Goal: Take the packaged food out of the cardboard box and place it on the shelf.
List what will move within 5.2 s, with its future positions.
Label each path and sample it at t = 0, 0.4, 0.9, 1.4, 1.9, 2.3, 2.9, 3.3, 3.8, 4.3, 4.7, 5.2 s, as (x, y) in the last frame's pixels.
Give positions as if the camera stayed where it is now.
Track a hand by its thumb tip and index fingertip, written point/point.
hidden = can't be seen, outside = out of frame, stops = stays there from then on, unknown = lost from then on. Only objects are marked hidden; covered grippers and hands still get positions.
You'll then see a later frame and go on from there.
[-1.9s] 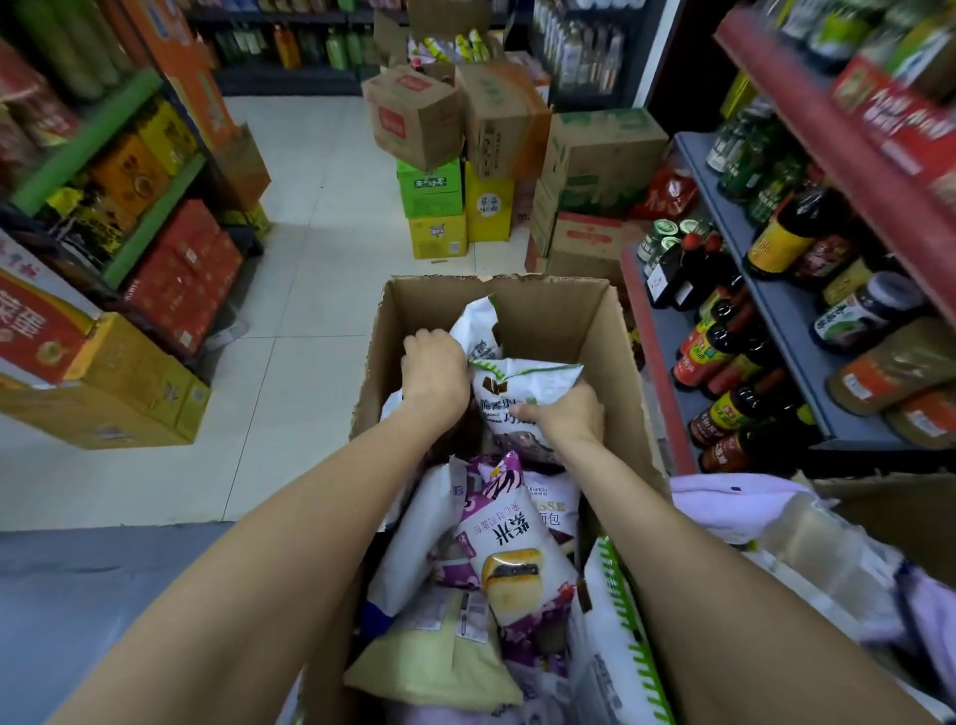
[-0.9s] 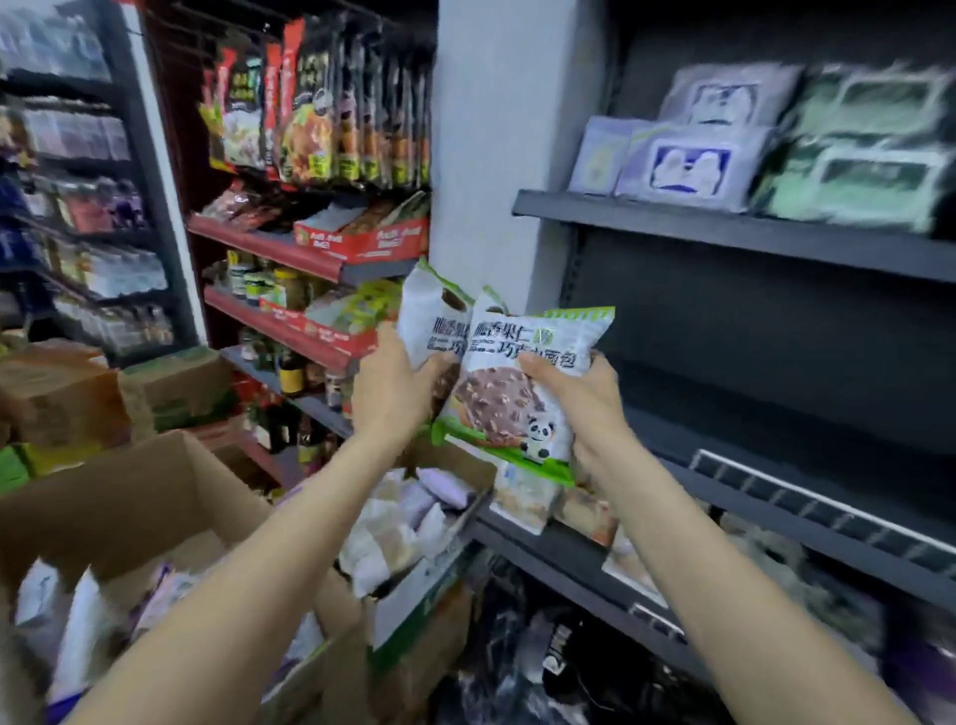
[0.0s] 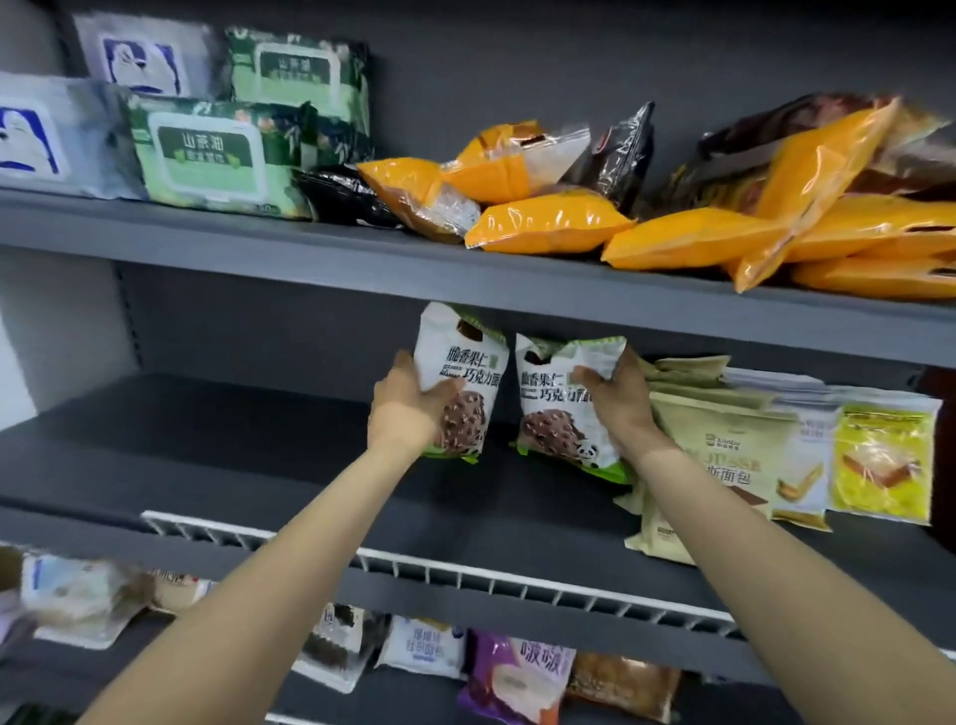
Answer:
white and green chocolate bread pack: (457, 383) (476, 385) (490, 394) (555, 433) (566, 429) stops
white and green chocolate bread pack: (568, 404) (558, 408) (573, 410) (567, 357) (580, 355) stops
white and blue blueberry bread pack: hidden hidden hidden hidden hidden hidden hidden outside hidden outside outside (701, 545)
magenta purple-rice bread pack: outside outside outside outside outside outside outside outside outside outside outside (582, 550)
left hand: (460, 374)/(427, 373) (476, 372)/(446, 362) (483, 389)/(475, 372) (544, 429)/(527, 412) (433, 409)/(438, 399) outside unknown
right hand: (567, 373)/(599, 349) (588, 405)/(576, 350) (587, 390)/(567, 356) (576, 407)/(576, 366) (479, 406)/(467, 383) outside outside outside outside outside outside (665, 498)/(638, 484)

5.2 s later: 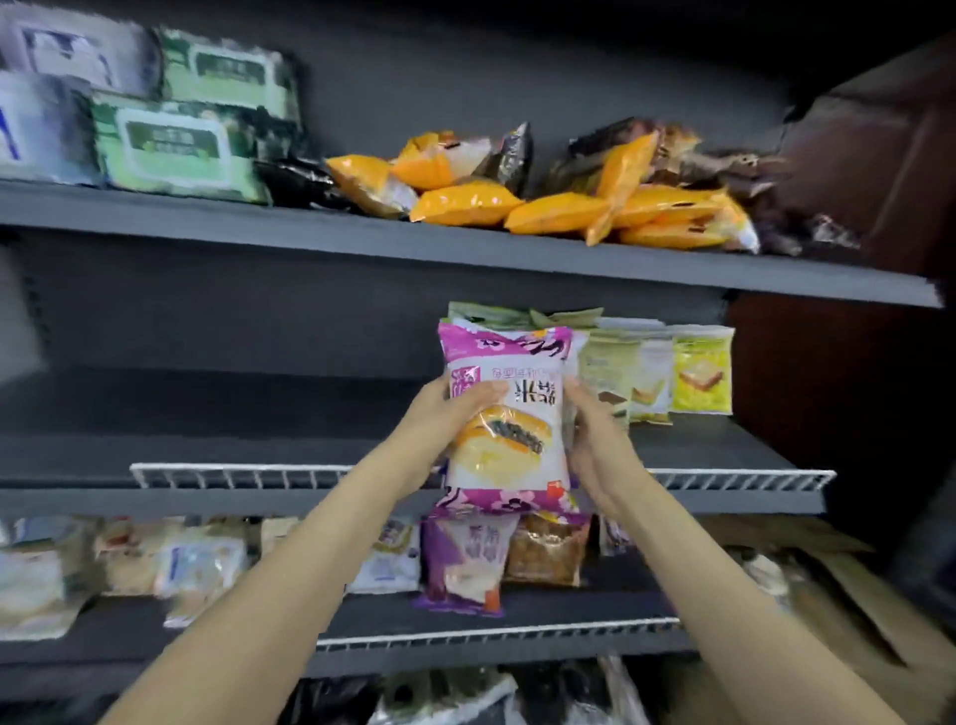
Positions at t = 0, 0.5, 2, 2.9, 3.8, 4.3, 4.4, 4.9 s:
white and blue blueberry bread pack: (575, 404) (743, 378) (704, 375) stops
magenta purple-rice bread pack: (505, 422) (658, 361) (607, 342) (389, 339) (407, 352) stops
left hand: (502, 385)/(501, 383) (674, 335)/(645, 330) (617, 288)/(531, 308) (407, 362)/(356, 340) (410, 347)/(396, 330) (218, 344)/(224, 345) (111, 371)/(122, 372) unknown
right hand: (553, 378)/(537, 378) (772, 367)/(777, 365) (630, 337)/(631, 330) (386, 334)/(399, 301) (418, 337)/(414, 317) (266, 337)/(256, 327) (180, 361)/(166, 357) outside

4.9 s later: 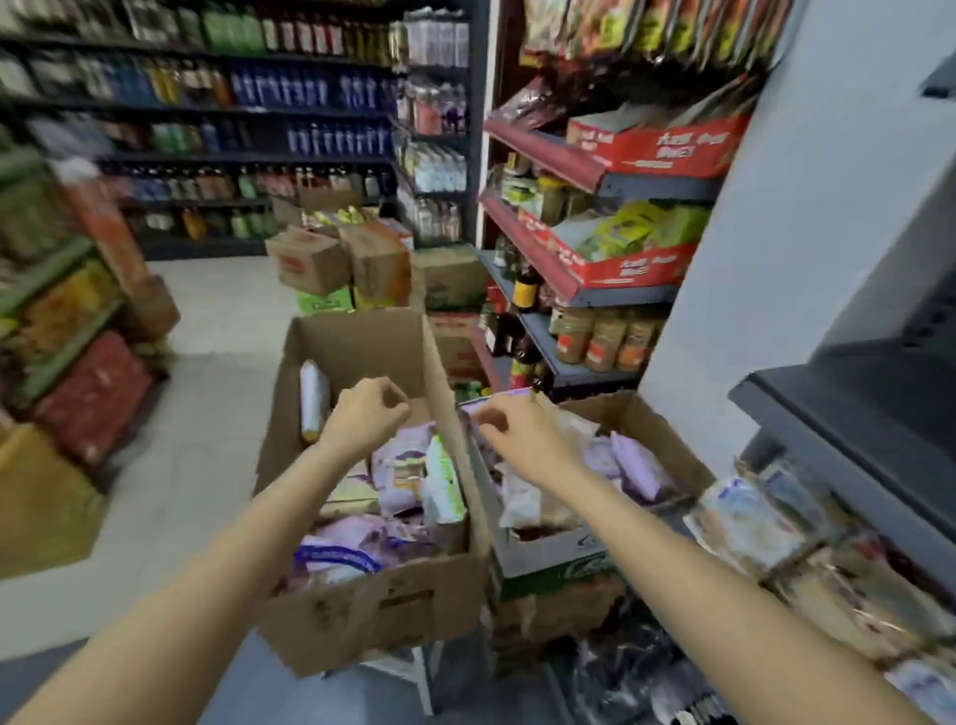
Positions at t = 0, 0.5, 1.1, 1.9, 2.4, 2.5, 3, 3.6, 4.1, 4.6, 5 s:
pale yellow mousse bread pack: (350, 493) (360, 495) (346, 375) (919, 624) hidden hidden hidden hidden hidden hidden hidden
white and green chocolate bread pack: (442, 486) (432, 495) (409, 382) outside hidden hidden hidden hidden hidden hidden hidden
left hand: (402, 408)/(407, 410) (337, 514)/(343, 480) (358, 386)/(331, 395) outside/(944, 518) unknown
right hand: (485, 427)/(474, 422) (426, 491)/(408, 463) (414, 354)/(469, 314) outside unknown

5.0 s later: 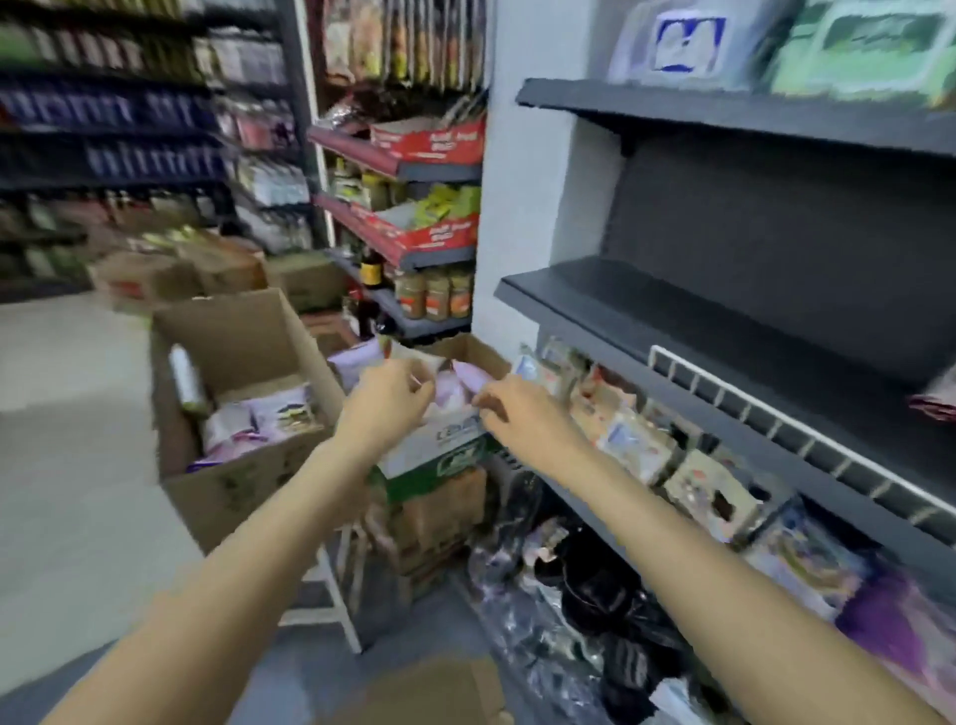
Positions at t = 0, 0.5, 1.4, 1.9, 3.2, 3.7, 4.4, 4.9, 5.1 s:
lilac and blue taro cake pack: (234, 477) (234, 477) (244, 490) (260, 412) (845, 341) (783, 288) (819, 289) (883, 312) (898, 323)
lilac and blue taro cake pack: (266, 449) (266, 449) (264, 426) (277, 370) outside (926, 296) (917, 321) outside outside
left hand: (428, 381)/(431, 394) (191, 395)/(194, 389) (230, 466)/(240, 432) (252, 382)/(263, 383) (831, 225)/(844, 246) (790, 219)/(787, 232) (847, 220)/(843, 234) (926, 246)/(901, 233) (867, 322)/(872, 284)
right hand: (485, 405)/(474, 401) (256, 401)/(260, 385) (292, 405)/(294, 403) (279, 350)/(281, 345) outside outside outside (902, 292)/(945, 271) (901, 312)/outside

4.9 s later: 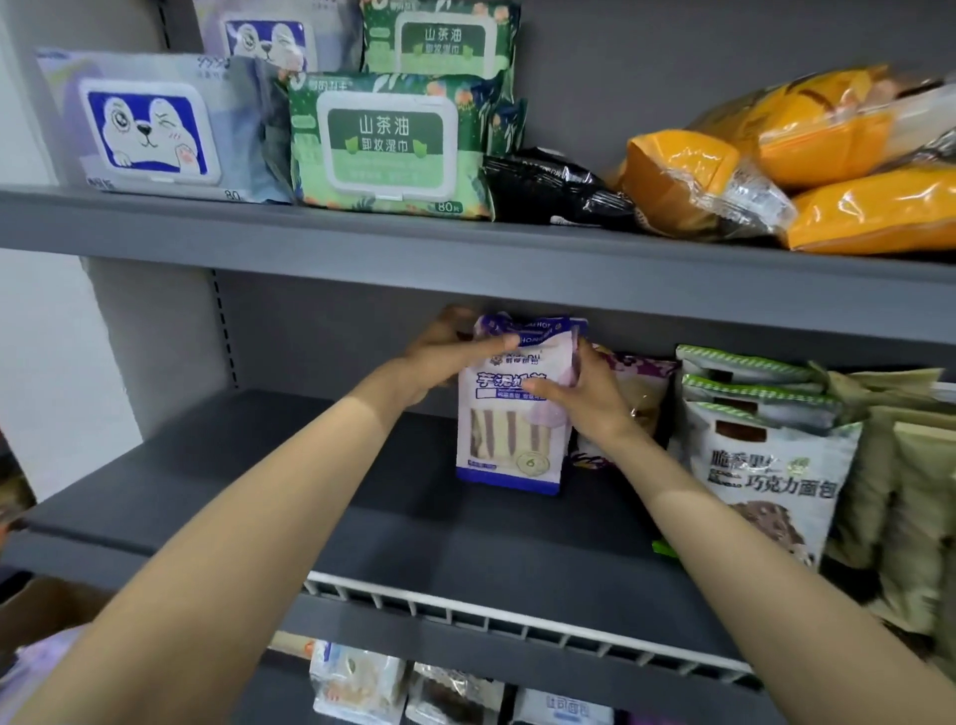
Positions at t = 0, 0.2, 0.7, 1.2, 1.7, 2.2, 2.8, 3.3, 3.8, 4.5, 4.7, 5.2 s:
magenta purple-rice bread pack: outside outside outside outside outside outside outside outside outside (708, 493) (827, 506) (824, 528)
lilac mousse bread pack: outside outside outside outside outside outside outside outside outside (926, 544) outside outside
left hand: (518, 343)/(494, 327) (508, 423)/(495, 376) (496, 408)/(487, 388) (220, 473)/(242, 468) outside outside outside outside unknown
right hand: (520, 385)/(540, 352) (527, 398)/(572, 354) (537, 405)/(542, 338) (309, 486)/(297, 470) outside outside outside outside outside outside/(922, 536) outside outside

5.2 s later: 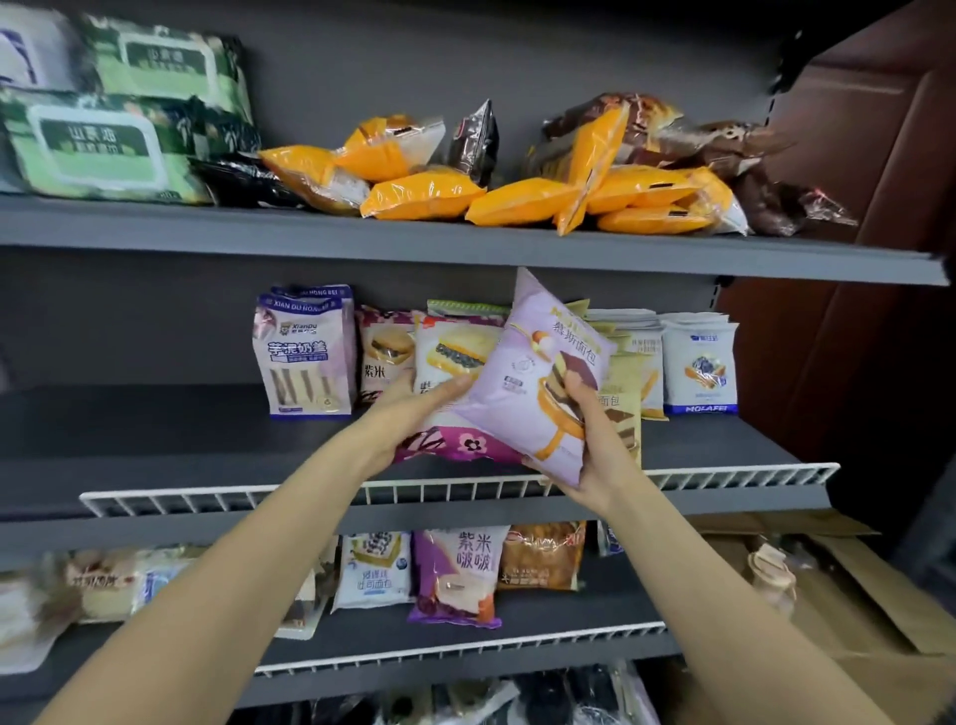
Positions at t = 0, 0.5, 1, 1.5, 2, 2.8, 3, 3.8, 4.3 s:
magenta purple-rice bread pack: (453, 389) (358, 368) (387, 381) (394, 381) stops
lilac mousse bread pack: (538, 377) (489, 351) (469, 359) (358, 365) (289, 387) (268, 401) stops
left hand: (471, 378)/(456, 370) (372, 371)/(338, 361) (392, 380)/(369, 384) (325, 360)/(331, 350) (275, 403)/(265, 378) outside outside unknown
right hand: (554, 378)/(528, 383) (485, 353)/(492, 348) (468, 366)/(475, 357) (358, 377)/(363, 363) (311, 398)/(342, 347) outside outside outside unknown

